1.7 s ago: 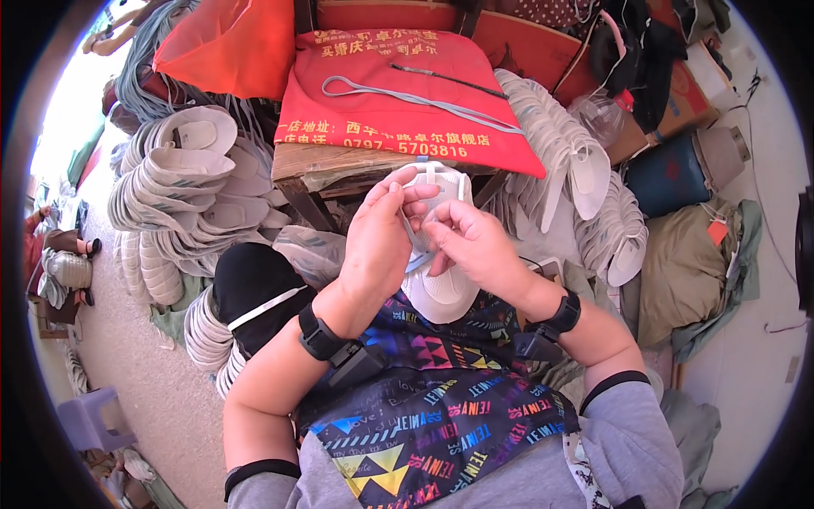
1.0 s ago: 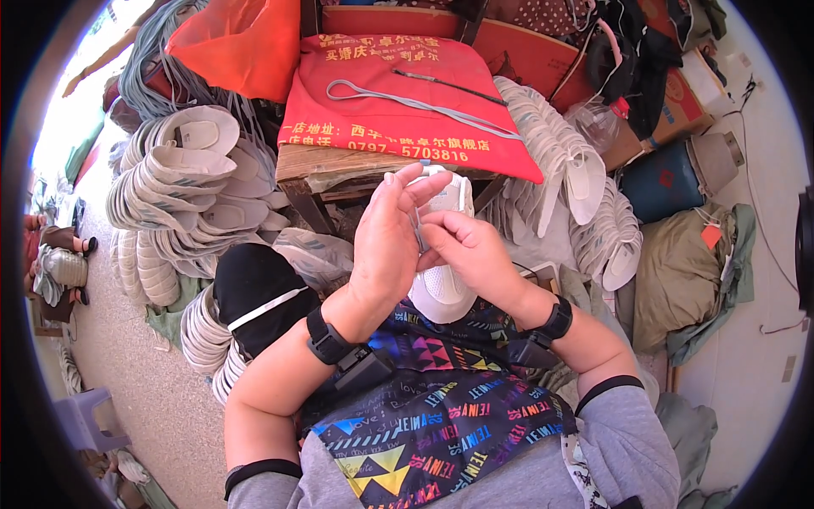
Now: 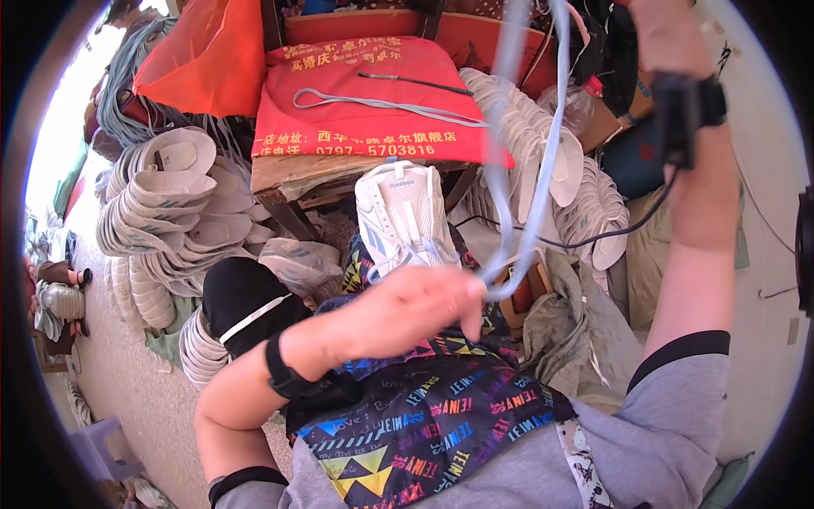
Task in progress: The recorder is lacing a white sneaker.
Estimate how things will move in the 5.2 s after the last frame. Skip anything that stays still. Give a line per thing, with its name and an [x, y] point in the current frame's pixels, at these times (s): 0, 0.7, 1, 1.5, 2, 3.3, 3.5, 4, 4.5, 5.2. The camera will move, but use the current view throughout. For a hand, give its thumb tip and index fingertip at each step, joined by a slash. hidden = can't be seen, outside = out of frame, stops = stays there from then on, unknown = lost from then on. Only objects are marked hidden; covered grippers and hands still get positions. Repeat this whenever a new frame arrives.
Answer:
white sneaker: [407, 232] [419, 240] [418, 241] [416, 240] [411, 239] [421, 242] stops
light blue shoelace: [509, 261] [402, 249] [402, 245] [397, 239] [428, 183] [423, 236] [422, 242] [424, 246] stops
left hand: [476, 278]/[468, 330] [391, 275]/[376, 265] [381, 257]/[382, 265] [335, 193]/[335, 225] outside/[332, 24] [120, 266]/[124, 255] [225, 212]/[234, 205] [395, 252]/[386, 260] [394, 245]/[385, 258] [385, 246]/[394, 221]
right hand: outside [447, 263]/[448, 253] [450, 249]/[451, 247] [464, 282]/[449, 271] [446, 317]/[439, 299] [684, 168]/[679, 163] [579, 170]/[573, 162] [459, 236]/[458, 240] [456, 235]/[460, 239] [451, 224]/[439, 207]

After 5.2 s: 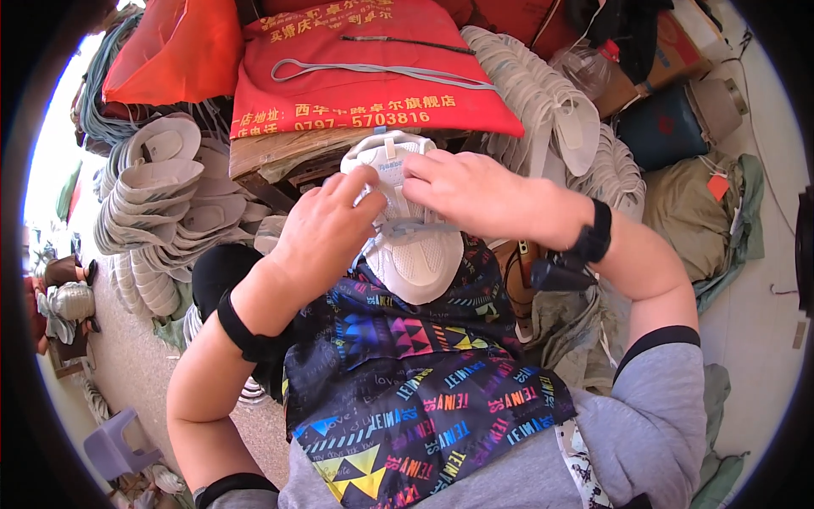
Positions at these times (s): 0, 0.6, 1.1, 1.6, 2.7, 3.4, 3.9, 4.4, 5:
light blue shoelace: [410, 230] [408, 226] [401, 226] [401, 226] [527, 242] [393, 218] [391, 216] [391, 221] [401, 210]
left hand: [365, 232]/[371, 205] [376, 222]/[367, 219] [380, 214]/[371, 207] [395, 208]/[394, 207] [466, 269]/[482, 281] [338, 141]/[371, 163] [357, 215]/[368, 231] [351, 229]/[342, 238] [345, 56]/[393, 124]
right hand: [437, 202]/[420, 185] [423, 215]/[430, 204] [413, 209]/[417, 199] [420, 214]/[421, 208] unknown

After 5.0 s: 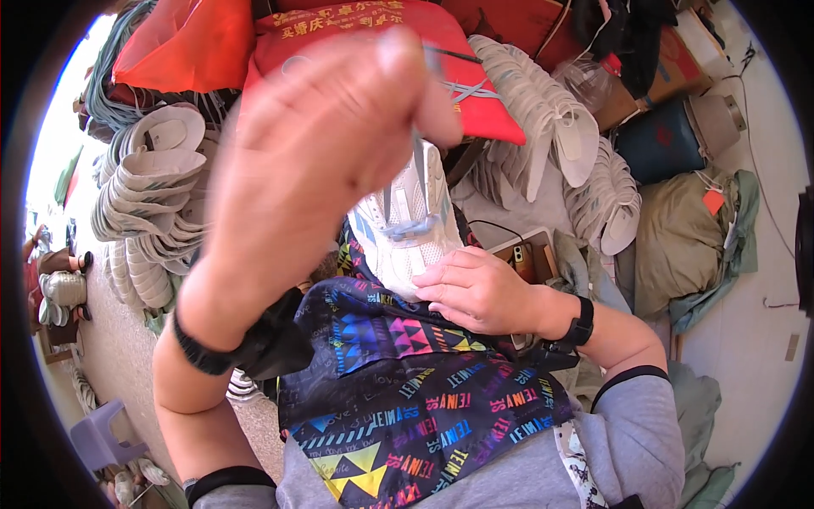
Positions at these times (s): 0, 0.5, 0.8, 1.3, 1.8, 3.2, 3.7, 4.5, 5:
light blue shoelace: [417, 204] [354, 145] [403, 204] [402, 217] [406, 217] [407, 223] [405, 221] [393, 216] [392, 214]
left hand: [372, 52]/[413, 121] [226, 79]/[278, 68] [164, 194]/[170, 180] [111, 266]/[113, 256] [193, 205]/[198, 187] [363, 217]/[375, 197] [378, 219]/[370, 211] [387, 133]/[409, 151] [306, 177]/[313, 176]
right hand: [440, 308]/[431, 295] [396, 187]/[377, 165] [522, 97]/[507, 92] [632, 124]/[627, 116] [601, 148]/[595, 139] [442, 207]/[447, 203] [443, 202]/[432, 186] [422, 131]/[416, 132] [475, 111]/[463, 118]

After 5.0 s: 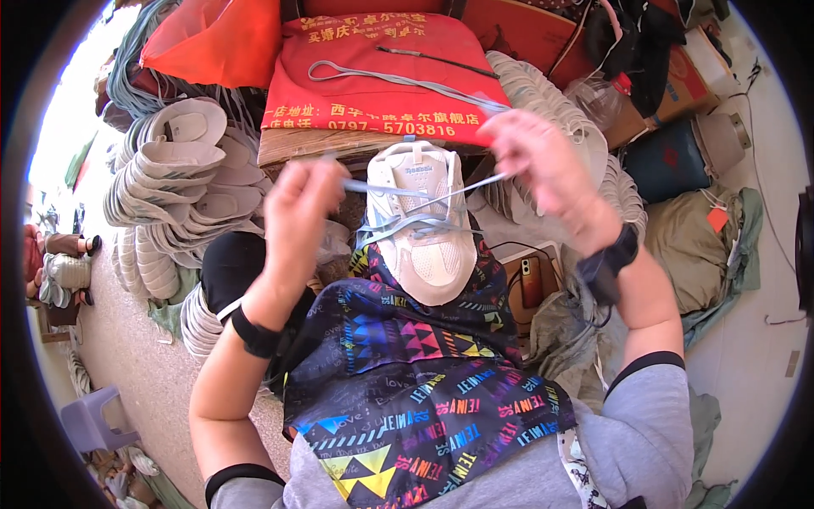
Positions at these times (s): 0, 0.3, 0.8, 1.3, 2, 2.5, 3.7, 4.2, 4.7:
left hand: [334, 174]/[339, 175] [384, 240]/[376, 234] [390, 214]/[380, 220] [392, 211]/[393, 186] [168, 174]/[164, 172] [157, 194]/[161, 191] [113, 269]/[111, 253] [199, 214]/[211, 197] [362, 206]/[369, 211]
right hand: [499, 124]/[487, 130] [646, 76]/[642, 76] [708, 102]/[706, 101] [459, 213]/[468, 190] [456, 203]/[460, 202] [439, 210]/[440, 194] [570, 171]/[567, 169] [687, 196]/[684, 191] [481, 189]/[477, 189]

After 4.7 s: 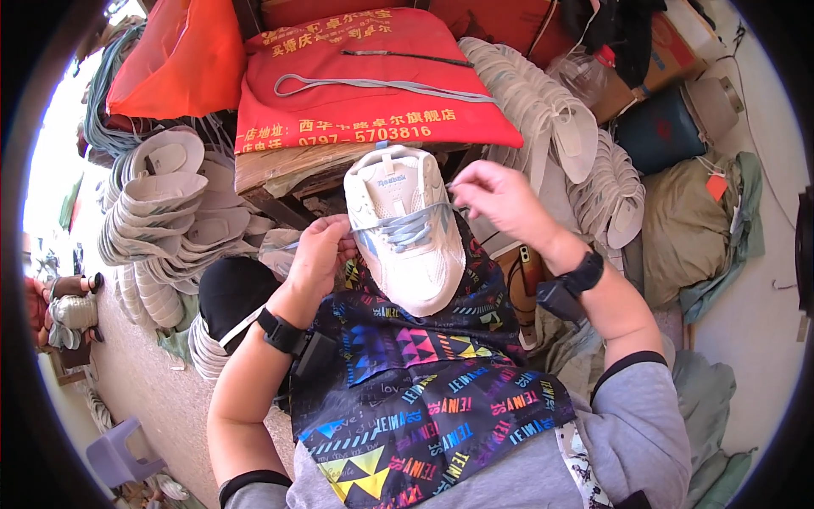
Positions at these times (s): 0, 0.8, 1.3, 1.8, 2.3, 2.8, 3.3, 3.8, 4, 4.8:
left hand: [346, 218]/[355, 220] [152, 296]/[151, 294] [201, 251]/[198, 230] [370, 225]/[370, 231] [374, 228]/[372, 233] [375, 227]/[369, 218] [358, 237]/[364, 217] [371, 240]/[366, 226] [381, 224]/[376, 220] [362, 228]/[362, 224]
right hand: [462, 188]/[458, 188] [438, 212]/[438, 204] [441, 193]/[423, 183] [434, 208]/[441, 198] [406, 186]/[408, 192] [422, 198]/[416, 186] [416, 200]/[409, 182] [413, 201]/[407, 179] [416, 203]/[411, 181] [375, 165]/[369, 150]

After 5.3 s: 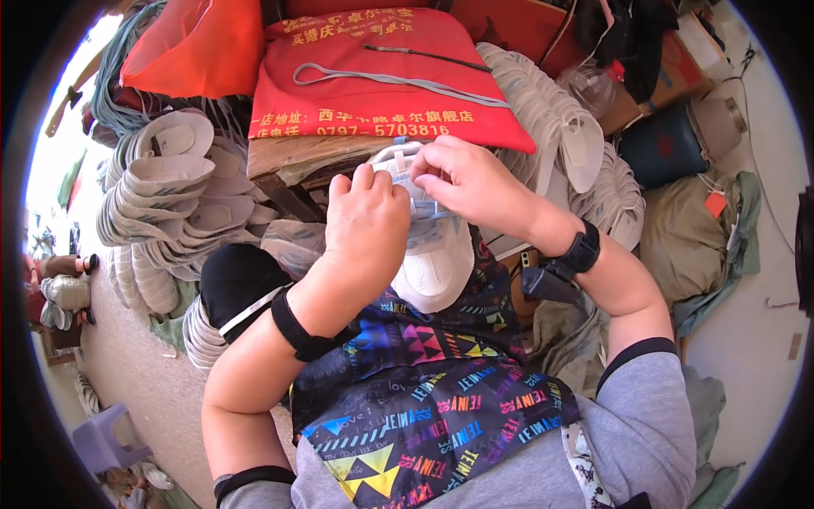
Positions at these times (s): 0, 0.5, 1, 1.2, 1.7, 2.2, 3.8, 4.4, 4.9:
left hand: [389, 218]/[390, 210] [398, 212]/[392, 204] [398, 208]/[392, 201] [398, 205]/[393, 196] [251, 180]/[243, 176] [387, 226]/[390, 215] [320, 185]/[315, 179] [171, 209]/[168, 200] [378, 217]/[368, 209]
right hand: [426, 182]/[423, 175] [438, 212]/[443, 205] [432, 210]/[440, 200] [452, 202]/[459, 194] [656, 139]/[661, 142] [438, 200]/[437, 184] [463, 221]/[462, 214] [443, 194]/[435, 187] [437, 206]/[441, 196]

